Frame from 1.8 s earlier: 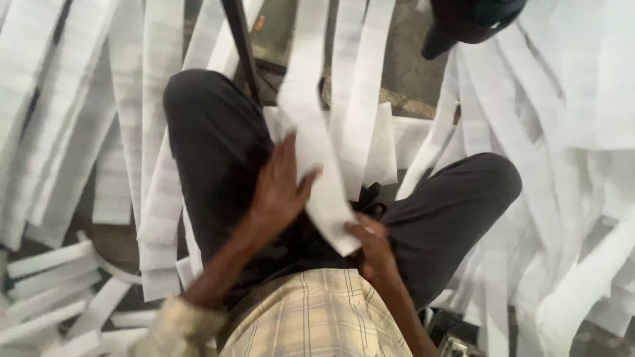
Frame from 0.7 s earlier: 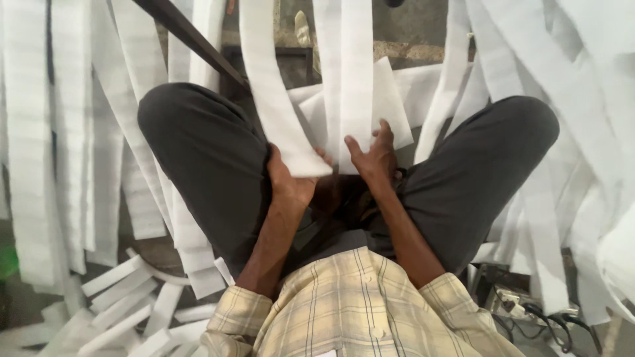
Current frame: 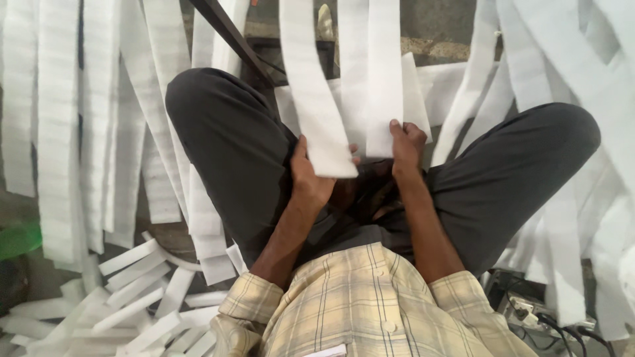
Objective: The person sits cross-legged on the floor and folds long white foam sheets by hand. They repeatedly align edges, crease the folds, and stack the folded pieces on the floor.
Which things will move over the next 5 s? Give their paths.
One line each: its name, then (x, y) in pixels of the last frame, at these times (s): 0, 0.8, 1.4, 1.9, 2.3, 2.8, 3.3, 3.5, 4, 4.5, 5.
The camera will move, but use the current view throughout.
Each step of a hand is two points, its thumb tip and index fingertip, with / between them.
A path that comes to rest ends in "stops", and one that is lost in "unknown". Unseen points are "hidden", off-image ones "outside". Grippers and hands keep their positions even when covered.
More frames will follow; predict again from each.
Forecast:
long white foam strip: (306, 84) (384, 141) (385, 146) (388, 141) (392, 130) (406, 88) (416, 77) (398, 97) (377, 123) (377, 132) (395, 160)
long white foam strip: (384, 79) (554, 141) (540, 142) (542, 131) (502, 113) (465, 81) (468, 65) (480, 82) (467, 112) (468, 120) (460, 151)
left hand: (302, 133)/(334, 121) (383, 172)/(375, 134) (383, 172)/(373, 132) (390, 174)/(376, 133) (375, 157)/(377, 116) (351, 84)/(392, 48) (396, 73)/(399, 19) (384, 122)/(386, 71) (369, 175)/(363, 125) (379, 193)/(369, 138) (400, 131)/(374, 91)
right hand: (393, 122)/(390, 129) (416, 172)/(429, 144) (415, 170)/(430, 145) (416, 170)/(430, 142) (414, 154)/(424, 124) (441, 84)/(448, 50) (463, 52)/(467, 45) (426, 110)/(432, 83) (388, 160)/(395, 135) (398, 176)/(403, 148) (449, 234)/(436, 204)

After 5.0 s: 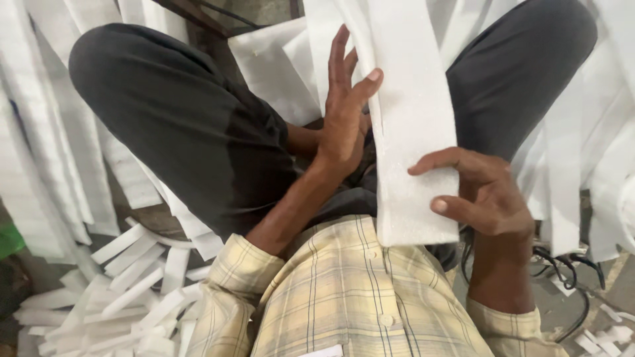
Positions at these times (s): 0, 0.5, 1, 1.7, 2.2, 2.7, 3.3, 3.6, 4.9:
long white foam strip: (376, 114) (390, 134) (388, 132) (381, 116) (383, 47) (372, 59) (381, 129) (422, 109) (419, 161)
long white foam strip: (415, 114) (433, 135) (426, 133) (417, 117) (439, 56) (426, 48) (416, 101) (466, 111) (460, 171)
left hand: (375, 78)/(342, 29) (391, 108)/(354, 48) (396, 111)/(360, 50) (365, 90)/(353, 39) outside outside (356, 53)/(355, 14) (399, 89)/(392, 46) (429, 140)/(383, 75)
right hand: (443, 196)/(426, 162) (439, 110)/(438, 60) (434, 110)/(430, 50) (421, 90)/(415, 45) outside outside (417, 33)/(403, 6) (482, 75)/(464, 45) (446, 117)/(438, 72)

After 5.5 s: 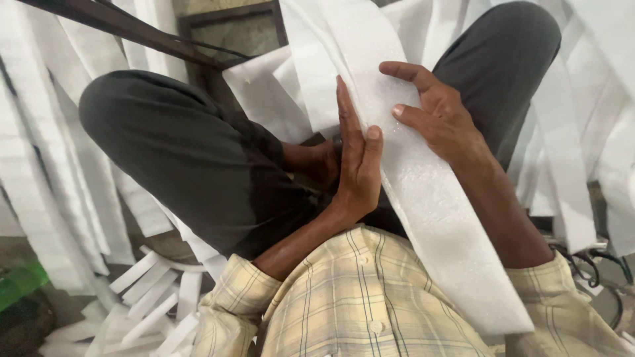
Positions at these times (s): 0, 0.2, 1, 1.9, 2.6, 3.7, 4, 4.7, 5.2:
long white foam strip: (385, 169) (366, 149) hidden (395, 161) (398, 169) (391, 172) (375, 154) (377, 160) (379, 163)
long white foam strip: (422, 169) (409, 152) (440, 97) (430, 155) (441, 176) (426, 171) (414, 153) stops
left hand: (372, 129)/(341, 84) (318, 114)/(321, 55) unknown
right hand: (396, 111)/(383, 70) (380, 80)/(370, 36) outside (396, 64)/(383, 32) (455, 156)/(426, 129) (403, 110)/(391, 64) (391, 91)/(380, 41) unknown

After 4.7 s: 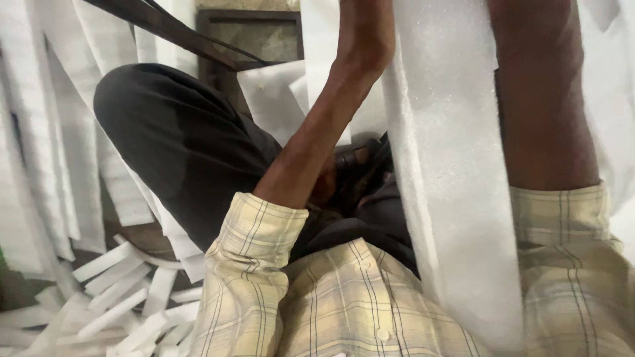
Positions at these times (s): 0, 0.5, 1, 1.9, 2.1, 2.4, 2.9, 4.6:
long white foam strip: (391, 191) (389, 193) (386, 219) (393, 202) (402, 208) (401, 206) (402, 211) (402, 193)
long white foam strip: (425, 187) (425, 185) (418, 208) (431, 212) (442, 218) (440, 210) (438, 215) (442, 194)

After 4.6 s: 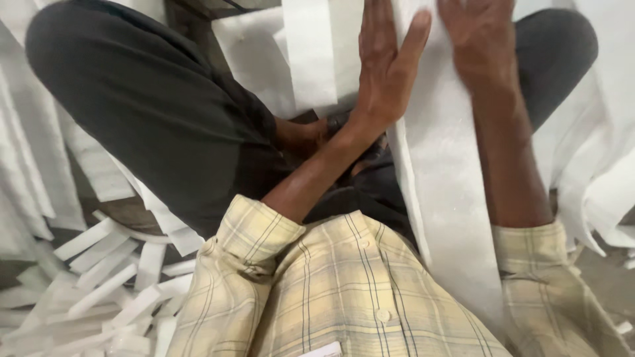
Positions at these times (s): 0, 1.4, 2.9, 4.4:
long white foam strip: (403, 159) (393, 164) (413, 172) (392, 146)
long white foam strip: (446, 159) (431, 175) (450, 175) hidden
left hand: (418, 33)/outside (382, 81)/(354, 39) (418, 128)/(381, 72) outside
right hand: (438, 0)/outside (445, 139)/(436, 105) (451, 98)/(456, 48) unknown

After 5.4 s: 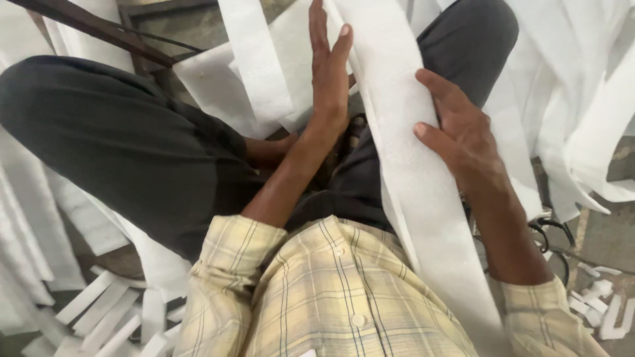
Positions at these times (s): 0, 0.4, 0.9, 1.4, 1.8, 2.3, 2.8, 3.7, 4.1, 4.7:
long white foam strip: (384, 164) (414, 167) (390, 169) (387, 169) (376, 167) (363, 140) (342, 155) (399, 153) (404, 173) (401, 179)
long white foam strip: (421, 164) (457, 172) (428, 164) (420, 165) (406, 160) (406, 132) (420, 139) (445, 152) (453, 162) (439, 171)
left hand: (349, 37)/(320, 2) (404, 92)/(375, 39) (386, 127)/(345, 71) (384, 127)/(349, 76) (365, 123)/(325, 75) (261, 44)/outside (277, 51)/(276, 3) (393, 84)/(362, 42) (408, 141)/(376, 80) (399, 138)/(372, 82)
right hand: (419, 132)/(423, 77) (458, 142)/(450, 90) (427, 101)/(427, 42) (415, 102)/(420, 43) (394, 95)/(390, 37) (362, 13)/outside unknown

